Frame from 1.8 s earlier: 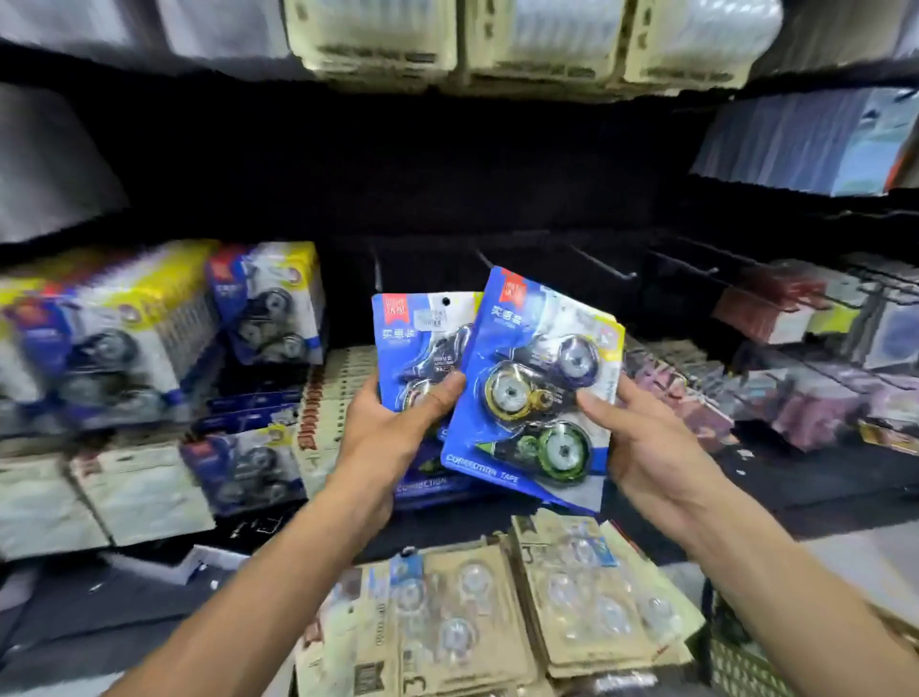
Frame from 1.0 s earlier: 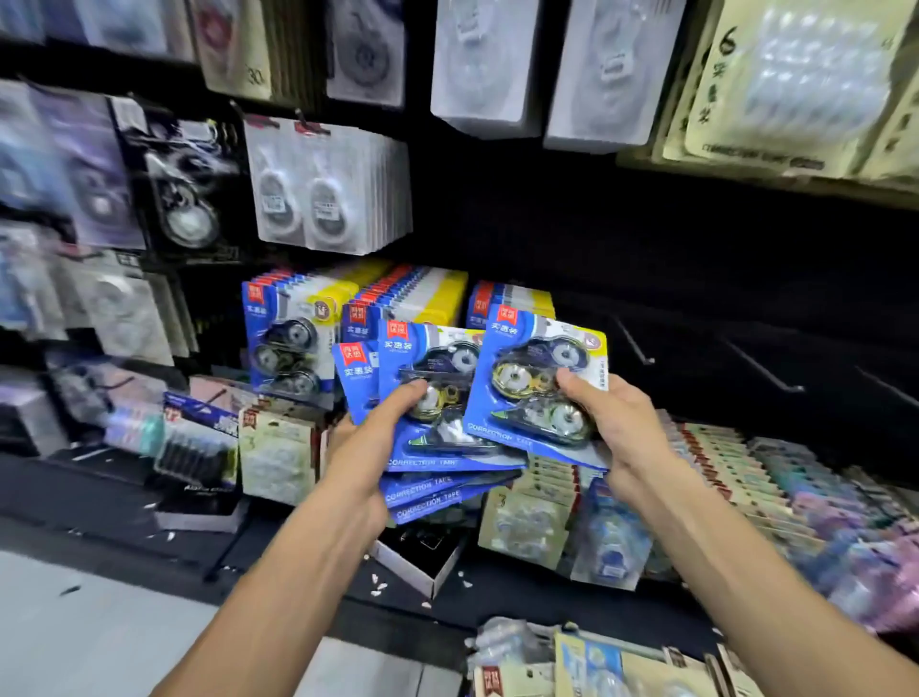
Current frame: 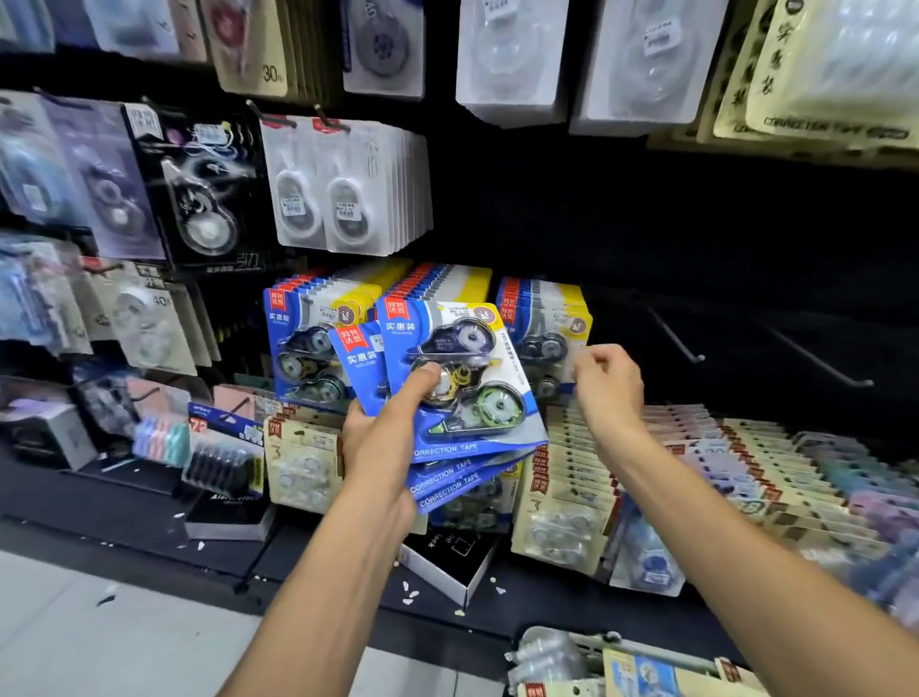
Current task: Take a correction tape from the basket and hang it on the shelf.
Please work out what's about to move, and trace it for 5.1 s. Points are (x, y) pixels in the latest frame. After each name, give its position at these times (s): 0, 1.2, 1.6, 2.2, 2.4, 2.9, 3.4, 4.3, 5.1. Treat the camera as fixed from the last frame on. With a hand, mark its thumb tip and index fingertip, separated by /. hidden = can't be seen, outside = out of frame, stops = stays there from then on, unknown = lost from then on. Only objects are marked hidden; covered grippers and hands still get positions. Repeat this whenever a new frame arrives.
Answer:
blue correction tape pack: (459, 378) (565, 405) (542, 354) hidden hidden hidden hidden hidden hidden
blue correction tape pack: hidden (409, 383) (439, 390) (533, 379) (566, 393) (561, 388) (550, 360) hidden hidden
blue correction tape pack: hidden hidden hidden (454, 417) (450, 406) (438, 379) (461, 387) (567, 405) (545, 366)
blue correction tape pack: hidden hidden hidden hidden hidden hidden hidden (427, 379) (451, 387)
left hand: (446, 369)/(418, 371) (379, 353)/(376, 371) (414, 357)/(411, 373) (457, 363)/(462, 377) (405, 360)/(414, 375) (388, 346)/(398, 356) (419, 349)/(428, 360) (380, 360)/(392, 364) (400, 364)/(421, 369)
right hand: (566, 350)/(563, 363) (593, 407)/(601, 424) (563, 408)/(563, 408) (579, 405)/(582, 405) (605, 415)/(618, 416) (585, 402)/(590, 398) (559, 427)/(571, 398) (593, 412)/(596, 410) (550, 424)/(556, 386)

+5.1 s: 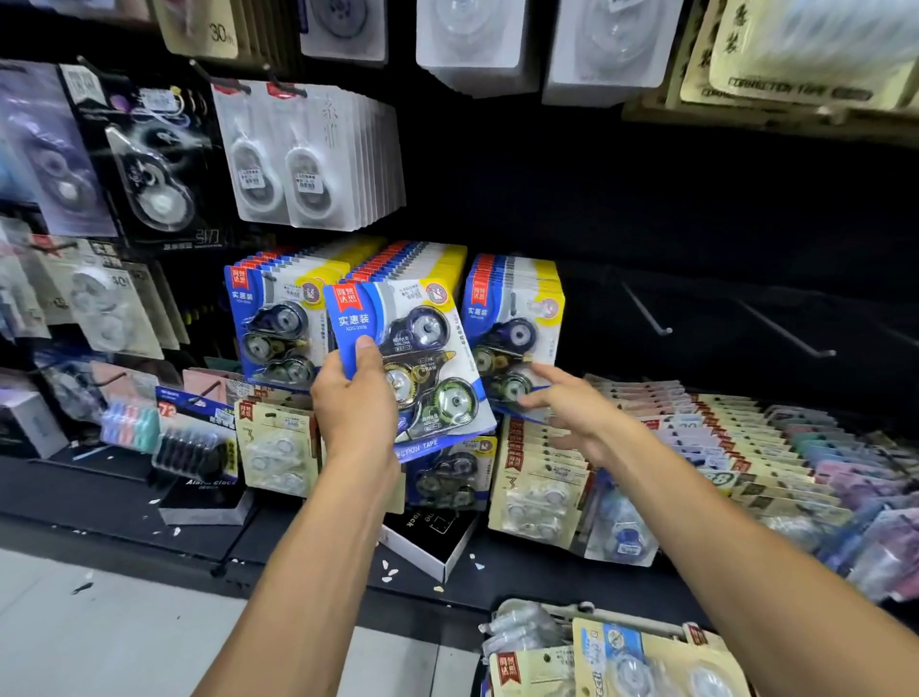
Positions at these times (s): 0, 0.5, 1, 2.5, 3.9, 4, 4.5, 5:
blue correction tape pack: (414, 362) (480, 373) (538, 379) (525, 385) (522, 338) stops
left hand: (359, 338)/(381, 344) (430, 353)/(435, 355) (493, 404)/(436, 330) (484, 388)/(423, 326) (810, 505)/(730, 408) outside/(854, 473) outside outside
right hand: (518, 400)/(526, 362) (520, 402)/(516, 392) (577, 389)/(581, 399) (566, 402)/(559, 395) (858, 555)/(910, 494) outside outside outside

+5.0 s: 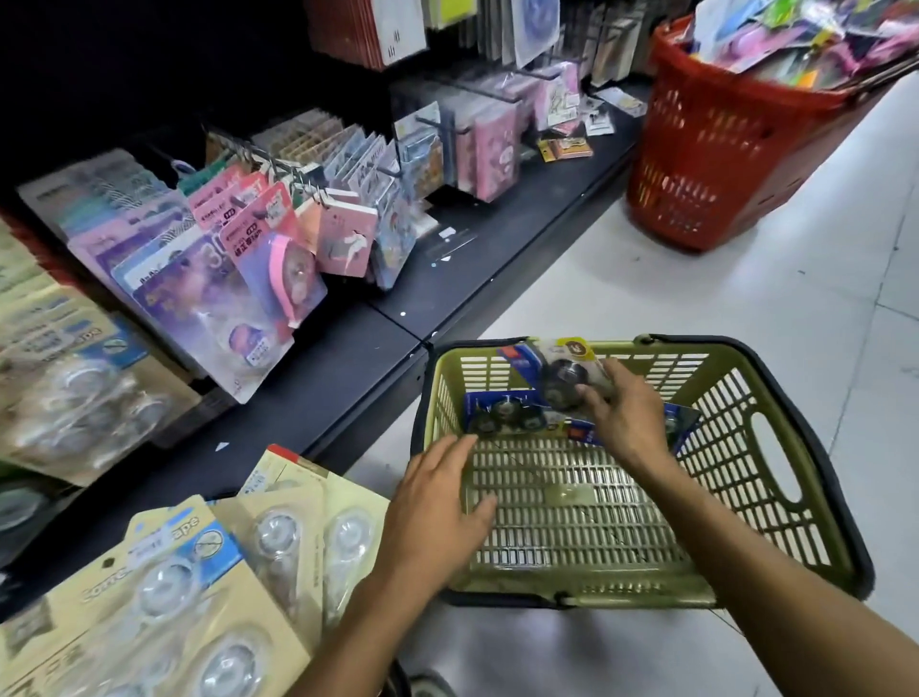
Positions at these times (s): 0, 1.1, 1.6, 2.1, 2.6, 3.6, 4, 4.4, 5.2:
blue correction tape pack: (560, 374) (435, 428) (506, 434) (490, 455) (454, 455) hidden hidden hidden hidden
blue correction tape pack: (505, 415) (528, 437) (589, 489) hidden hidden hidden hidden hidden hidden
blue correction tape pack: (669, 425) (669, 425) (639, 423) (613, 421) (602, 386) hidden hidden hidden hidden
left hand: (495, 483)/(472, 412) (442, 435)/(427, 423) (540, 424)/(526, 430) (518, 456)/(480, 431) (476, 448)/(444, 417) unknown
right hand: (583, 389)/(583, 376) (550, 417)/(552, 419) (565, 421)/(560, 405) (629, 438)/(646, 408) (649, 404)/(645, 401) unknown

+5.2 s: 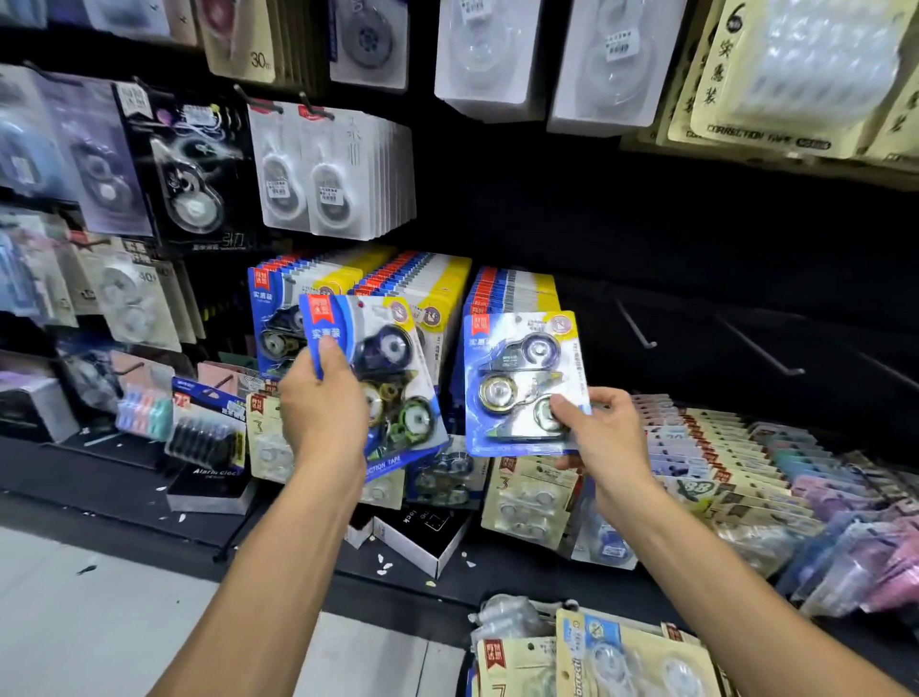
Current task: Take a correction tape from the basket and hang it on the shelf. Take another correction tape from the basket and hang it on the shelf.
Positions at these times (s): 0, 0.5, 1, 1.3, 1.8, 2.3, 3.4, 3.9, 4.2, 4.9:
blue correction tape pack: (524, 382) (514, 382) (518, 364) (518, 364) hidden hidden hidden hidden hidden hidden
blue correction tape pack: (379, 381) (385, 381) (401, 392) (448, 405) (512, 388) (513, 381) (518, 371) stops
beige correction tape pack: (636, 661) (636, 661) (636, 661) (636, 661) (636, 661) (636, 661) outside outside (723, 557) (697, 540)
beige correction tape pack: hidden hidden hidden hidden hidden hidden hidden hidden (617, 568) (573, 531)
left hand: (324, 336)/(356, 352) (327, 338)/(360, 350) (343, 345)/(371, 359) (404, 353)/(421, 365) (462, 415)/(421, 370) (471, 408)/(435, 361) outside/(564, 659) (590, 685)/(592, 666) (654, 582)/(637, 551) (624, 556)/(593, 528)
right hand: (553, 395)/(571, 394) (545, 396)/(567, 392) (530, 419)/(534, 394) (498, 420)/(498, 403) (533, 403)/(538, 396) (541, 392)/(545, 391) outside/(646, 616) outside/(674, 656) (715, 572)/(697, 553) (671, 573)/(663, 549)

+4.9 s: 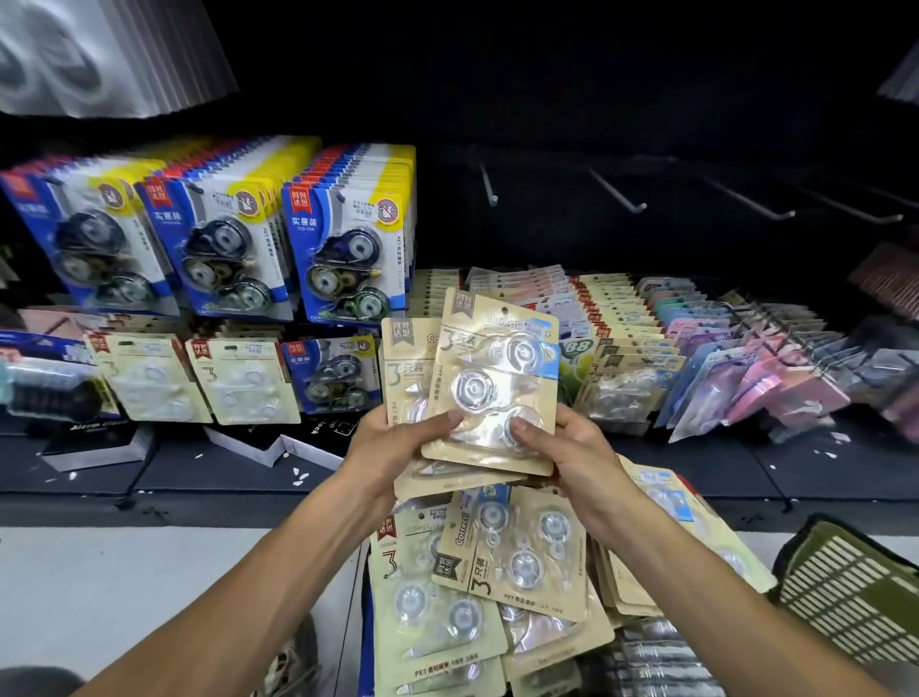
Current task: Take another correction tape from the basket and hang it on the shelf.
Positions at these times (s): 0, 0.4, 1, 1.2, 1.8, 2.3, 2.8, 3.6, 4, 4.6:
beige correction tape pack: (492, 381) (498, 271) (494, 249) (490, 235) (451, 161) (451, 161) (451, 161) hidden hidden hidden
beige correction tape pack: (414, 402) (365, 312) (365, 296) (370, 294) (407, 295) (500, 284) (511, 273) (489, 243) stops
beige correction tape pack: (514, 549) (514, 549) (514, 549) (514, 549) (514, 549) (514, 549) (514, 549) (514, 549) (507, 517) (447, 439)
left hand: (460, 414)/(444, 396) (371, 303)/(357, 292) (364, 284)/(350, 276) (366, 285)/(354, 274) (398, 280)/(387, 272) (427, 291)/(389, 269) (415, 299)/(389, 275) (432, 372)/(414, 349) (448, 419)/(436, 394) (431, 455)/(421, 435)
right hand: (510, 422)/(513, 402) (539, 317)/(539, 312) (544, 273)/(562, 286) (533, 271)/(555, 269) (459, 327)/(457, 332) (533, 323)/(530, 316) (549, 311)/(548, 309) (494, 415)/(500, 384) (513, 513)/(522, 462) (487, 444)/(485, 456)

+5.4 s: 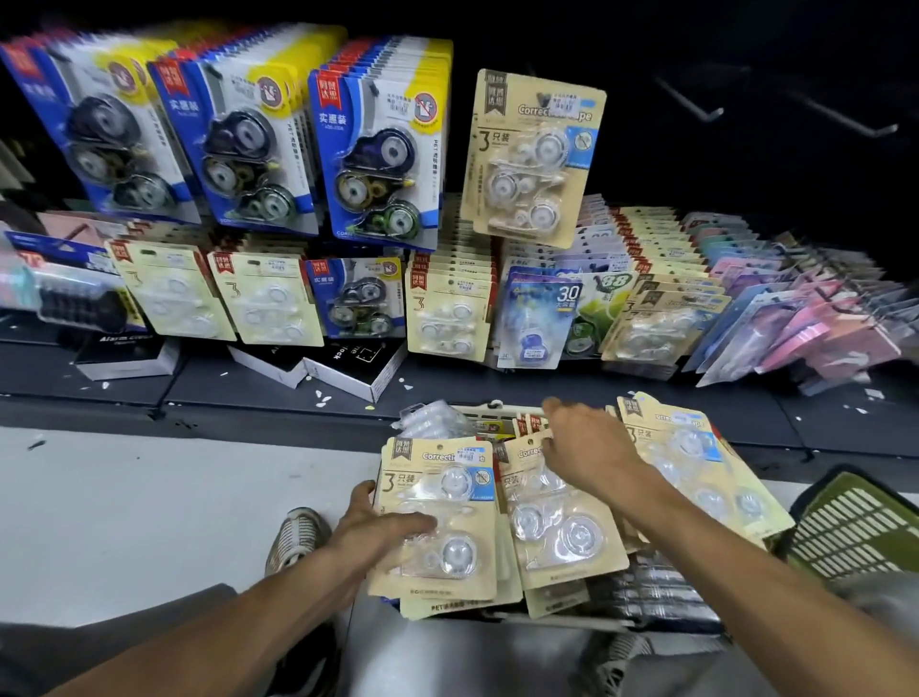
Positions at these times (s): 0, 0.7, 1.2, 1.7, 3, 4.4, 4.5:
beige correction tape pack: (437, 517) (478, 457) (450, 271) (445, 163) (426, 129) (571, 160) (577, 157)
beige correction tape pack: (560, 514) (603, 418) (562, 265) (564, 148) (534, 141) hidden hidden
pale green correction tape packs: (459, 601) (467, 577) (484, 377) (476, 267) (458, 241) (402, 111) (401, 109)
left hand: (441, 530)/(404, 495) (485, 473)/(456, 450) (492, 288)/(472, 286) (479, 175)/(446, 190) (438, 158)/(416, 164) (397, 99)/(354, 94) (394, 98)/(353, 92)
right hand: (554, 442)/(554, 413) (585, 385)/(588, 379) (592, 274)/(594, 227) (593, 199)/(598, 182) (552, 208)/(576, 192) (613, 218)/(614, 210) (618, 218)/(620, 212)

